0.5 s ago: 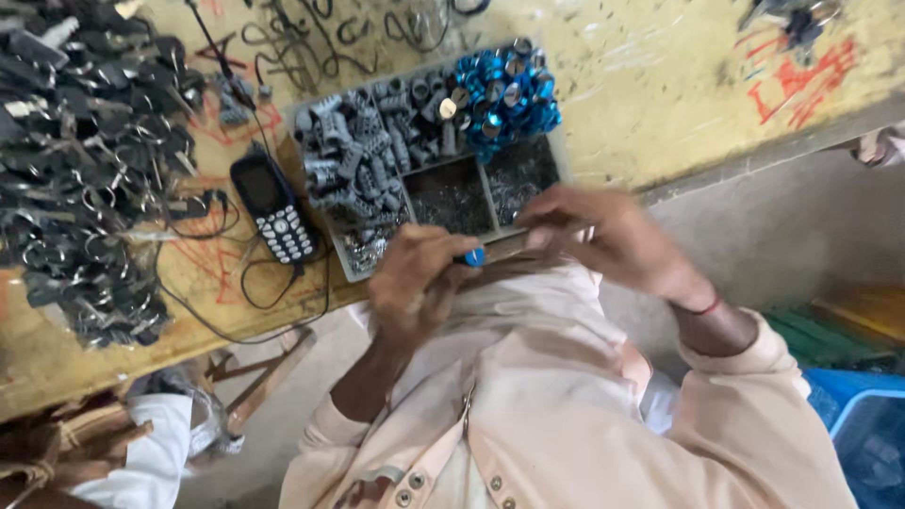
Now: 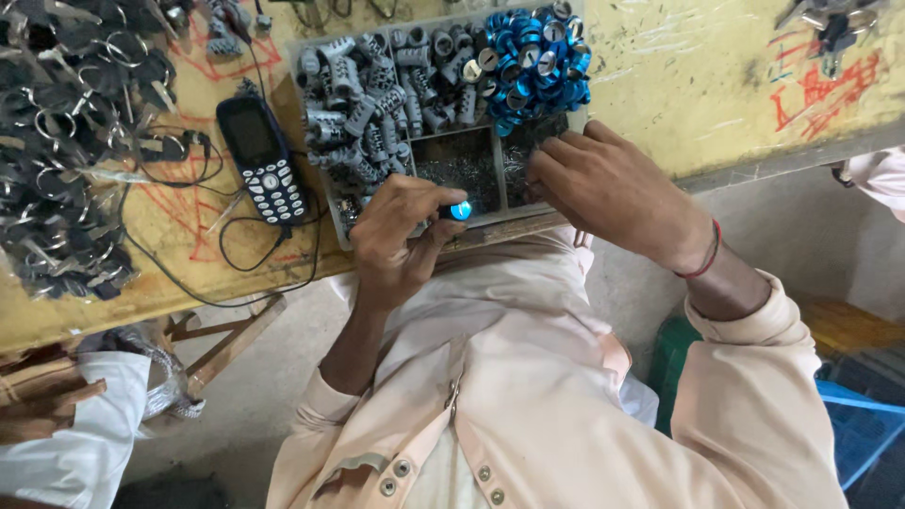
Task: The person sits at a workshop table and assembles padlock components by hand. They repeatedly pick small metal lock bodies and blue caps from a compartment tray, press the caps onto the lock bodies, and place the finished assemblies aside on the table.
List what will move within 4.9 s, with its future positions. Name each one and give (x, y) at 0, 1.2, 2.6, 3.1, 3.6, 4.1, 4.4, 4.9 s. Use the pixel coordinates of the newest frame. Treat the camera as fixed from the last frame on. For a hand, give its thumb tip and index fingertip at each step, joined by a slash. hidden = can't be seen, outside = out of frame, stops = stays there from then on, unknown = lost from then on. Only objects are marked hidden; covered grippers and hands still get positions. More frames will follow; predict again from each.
grey lock cylinder with blue cap: (457, 211) (454, 219) hidden (620, 84) stops
left hand: (466, 219)/(456, 195) (467, 227)/(463, 204) (456, 267)/(418, 224) (344, 214)/(339, 202) (341, 211)/(335, 199) (359, 220)/(355, 217) (374, 211)/(368, 199) (403, 203)/(398, 193)
right hand: (539, 192)/(542, 180) outside (524, 291)/(514, 222) (468, 208)/(469, 188) (448, 188)/(446, 175) (447, 201)/(444, 180) (445, 208)/(448, 183) (444, 203)/(447, 191)

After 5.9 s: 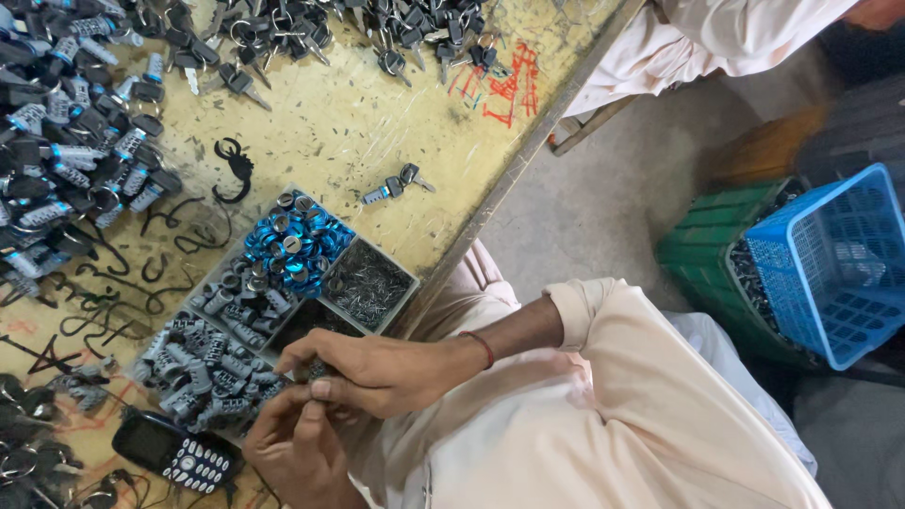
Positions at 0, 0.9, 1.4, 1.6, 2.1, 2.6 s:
tiny metal lock spring: (307, 379) (326, 376) (336, 395) (351, 389) (377, 399) (366, 386)
left hand: (311, 398)/(311, 389) (319, 389)/(315, 380) (337, 404)/(327, 397) (349, 398)/(338, 394) (378, 404)/(376, 397) (359, 391)/(362, 383)
right hand: (324, 389)/(296, 367) (344, 388)/(339, 377) (351, 402)/(347, 385) (363, 389)/(358, 377) (389, 391)/(374, 395) (248, 333)/(209, 330)

